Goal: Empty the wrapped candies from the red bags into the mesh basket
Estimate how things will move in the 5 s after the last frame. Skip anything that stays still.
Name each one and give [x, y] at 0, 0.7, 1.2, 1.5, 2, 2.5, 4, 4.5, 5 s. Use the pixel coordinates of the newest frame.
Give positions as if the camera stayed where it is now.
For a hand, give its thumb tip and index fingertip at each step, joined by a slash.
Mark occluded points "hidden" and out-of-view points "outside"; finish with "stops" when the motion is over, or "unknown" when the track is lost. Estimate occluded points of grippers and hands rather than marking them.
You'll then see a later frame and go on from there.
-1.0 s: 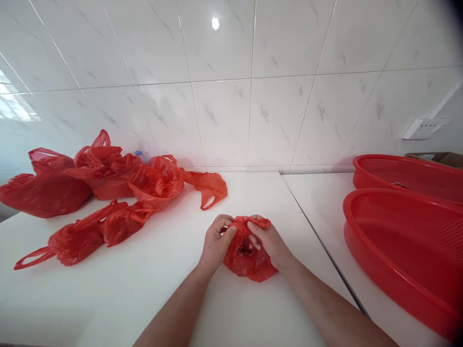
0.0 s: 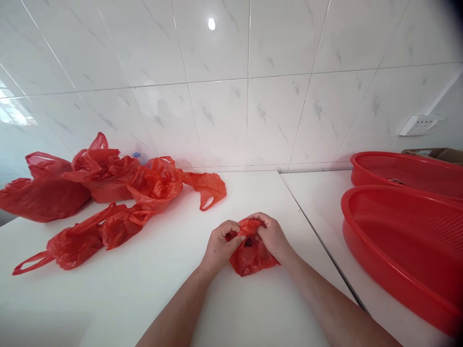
small red plastic bag of candies: [252, 251] [251, 228] [253, 226] [251, 230] [245, 232] [245, 236] [239, 244] [243, 239] [204, 220]
left hand: [243, 236]/[242, 237] [212, 217]/[211, 218] [210, 214]/[211, 218] [228, 224]/[230, 218] [232, 227]/[233, 224] [234, 230]/[233, 223] [224, 222]/[225, 224] [240, 233]/[230, 210] [195, 222]/[195, 208]
right hand: [257, 230]/[248, 222] [277, 208]/[282, 202] [284, 205]/[288, 200] [272, 210]/[267, 200] [263, 213]/[262, 215] [262, 217]/[257, 216] [249, 226]/[249, 229] [253, 223]/[248, 225] [264, 213]/[260, 212]

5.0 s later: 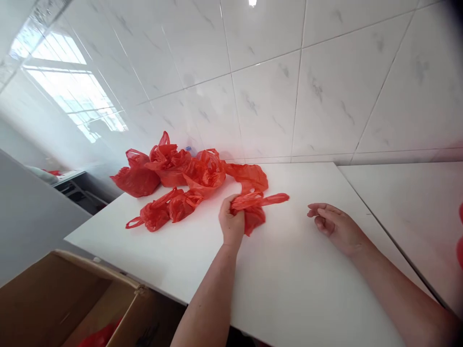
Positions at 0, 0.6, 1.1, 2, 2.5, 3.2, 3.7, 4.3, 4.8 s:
small red plastic bag of candies: [250, 209] [201, 217] [195, 223] stops
thin red plastic bag: [250, 176] [250, 176] [252, 178] [274, 202] [285, 200] [281, 202] [281, 209] [290, 209] [301, 216]
left hand: [239, 210]/[239, 197] [213, 223]/[203, 209] [262, 206]/[256, 194] [284, 215]/[282, 205] [265, 205]/[264, 213] [286, 220]/[288, 214] [282, 219]/[285, 214] [290, 227]/[293, 229] [278, 220]/[274, 225]
right hand: [317, 210]/[310, 208] [313, 212]/[306, 212] [312, 213]/[304, 212] [320, 208]/[311, 215] [346, 199]/[337, 202] [336, 213]/[344, 188] [270, 258]/[255, 254] [292, 215]/[287, 214] unknown

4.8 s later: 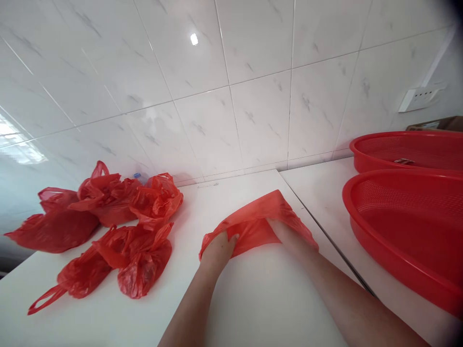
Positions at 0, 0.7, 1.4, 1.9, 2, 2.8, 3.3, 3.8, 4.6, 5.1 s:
thin red plastic bag: [257, 225] [243, 240] [250, 238] [244, 235] [246, 241] [256, 241] [250, 239] [254, 236] [260, 237] [255, 238]
left hand: [236, 235]/[234, 241] [237, 235]/[230, 214] [245, 244]/[241, 223] [227, 229]/[229, 215] [226, 227]/[230, 217] [253, 248]/[256, 242] [244, 244]/[236, 226] [222, 223]/[221, 214] [215, 222]/[215, 219] [211, 220]/[213, 221]

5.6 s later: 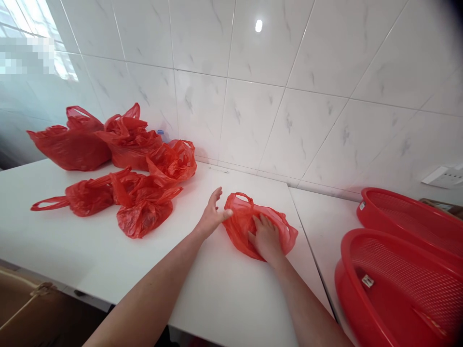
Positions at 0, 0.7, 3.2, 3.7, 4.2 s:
thin red plastic bag: [258, 227] [248, 219] [248, 221] [250, 224] [250, 226]
first handful of wrapped candies: [367, 281] [367, 281] hidden hidden [364, 227]
left hand: [232, 209]/[222, 188] [223, 211]/[216, 196] [223, 204]/[220, 209] [222, 204]/[222, 207] [220, 204]/[220, 210]

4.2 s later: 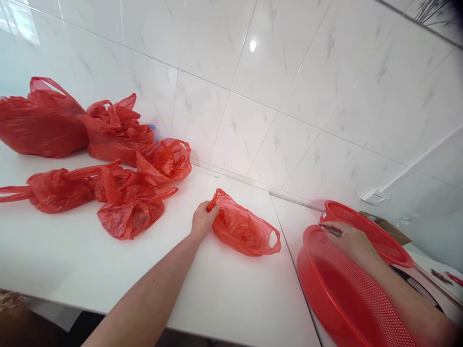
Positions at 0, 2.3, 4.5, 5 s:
thin red plastic bag: [243, 228] [243, 228] [243, 224] [249, 217]
first handful of wrapped candies: [331, 230] [235, 225] [231, 225] hidden
right hand: [323, 227]/[317, 224] [328, 236]/[329, 225] [256, 220]/[254, 213] [273, 219]/[269, 214]

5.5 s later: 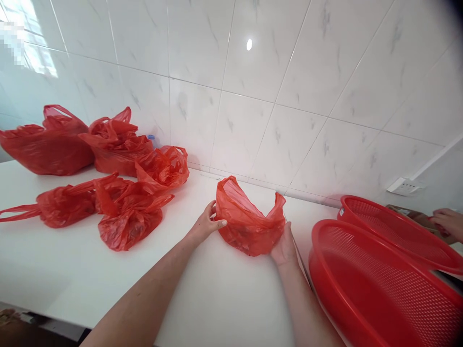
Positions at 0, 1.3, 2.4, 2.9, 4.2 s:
thin red plastic bag: [250, 223] [243, 249] [241, 259] [237, 260] [238, 256]
left hand: [226, 220]/[220, 200] [236, 224]/[242, 224] [250, 255]/[257, 225] [237, 222]/[236, 231] [238, 223]/[243, 221]
right hand: [287, 221]/[272, 218] [276, 221]/[264, 240] [253, 226]/[247, 230] [260, 223]/[244, 234] [255, 226]/[247, 228]

